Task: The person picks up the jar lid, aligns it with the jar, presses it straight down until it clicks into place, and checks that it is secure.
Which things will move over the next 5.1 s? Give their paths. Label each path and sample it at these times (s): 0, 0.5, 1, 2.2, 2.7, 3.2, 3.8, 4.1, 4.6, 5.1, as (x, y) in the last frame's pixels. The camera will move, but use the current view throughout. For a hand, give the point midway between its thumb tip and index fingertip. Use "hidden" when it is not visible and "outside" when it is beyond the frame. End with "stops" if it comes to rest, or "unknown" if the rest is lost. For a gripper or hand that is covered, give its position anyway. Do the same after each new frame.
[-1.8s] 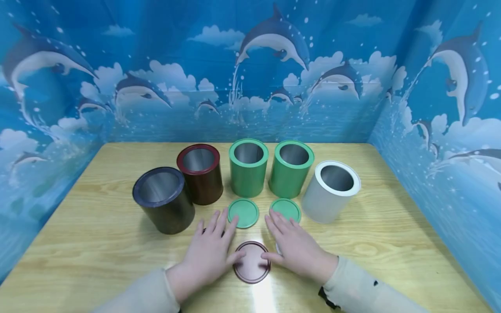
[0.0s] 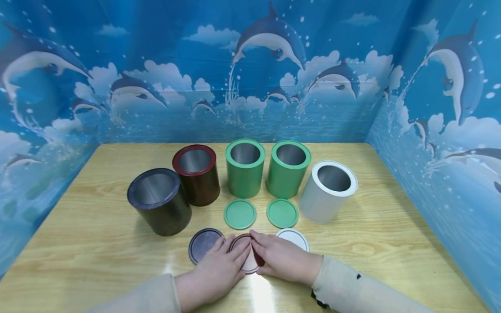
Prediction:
dark red jar lid: (247, 254) (248, 252) (248, 245) (243, 225) (240, 214) (234, 204) (222, 192) (218, 186) (212, 179) (206, 173)
left hand: (248, 261) (247, 260) (249, 253) (243, 234) (240, 222) (231, 214) (222, 201) (215, 197) (209, 189) (203, 183)
right hand: (252, 256) (251, 255) (252, 250) (247, 229) (245, 219) (240, 209) (228, 197) (223, 192) (216, 184) (209, 178)

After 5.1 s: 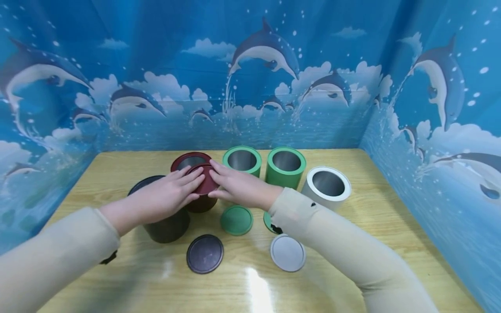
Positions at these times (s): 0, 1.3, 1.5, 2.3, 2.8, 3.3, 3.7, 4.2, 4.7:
dark red jar lid: (204, 179) (196, 172) (195, 170) (194, 167) stops
left hand: (201, 189) (192, 180) unknown
right hand: (207, 184) (197, 176) (196, 175) (194, 168) (194, 168) unknown

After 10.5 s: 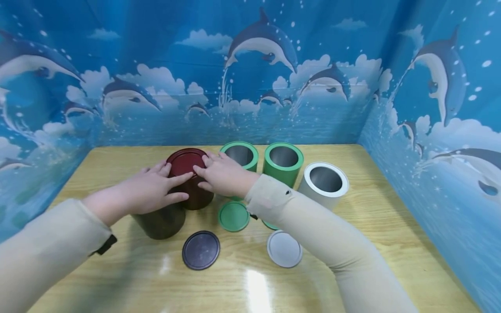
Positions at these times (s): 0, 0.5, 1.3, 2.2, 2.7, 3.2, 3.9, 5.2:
left hand: (191, 185) (191, 190) (190, 174) (191, 172) (189, 173) (187, 176) (187, 182) (194, 244)

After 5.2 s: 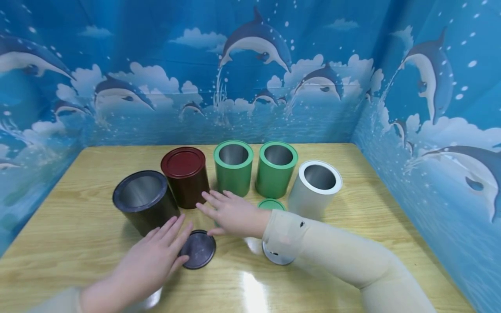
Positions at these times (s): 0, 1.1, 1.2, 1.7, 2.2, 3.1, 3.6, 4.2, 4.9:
black jar lid: (197, 249) (197, 251) (197, 251) (197, 250) (197, 249) (195, 241) (193, 233) (188, 226) (175, 213)
left hand: (190, 243) (194, 254) (194, 254) (194, 254) (194, 254) (195, 249) (194, 240) (190, 236) (177, 224)

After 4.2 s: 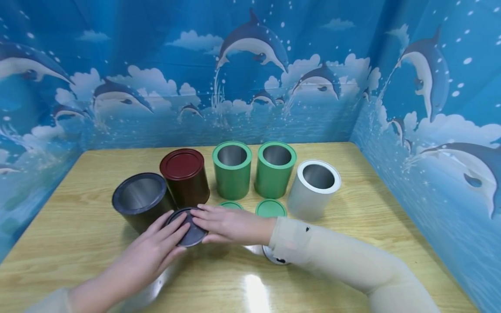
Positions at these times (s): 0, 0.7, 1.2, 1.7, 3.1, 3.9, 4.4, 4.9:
black jar lid: (187, 227) (173, 215) (160, 205) (153, 198) (143, 192) stops
left hand: (189, 237) (176, 225) (162, 216) (153, 210) (141, 200) stops
right hand: (196, 230) (185, 218) (170, 208) (162, 203) (148, 195) (144, 196) stops

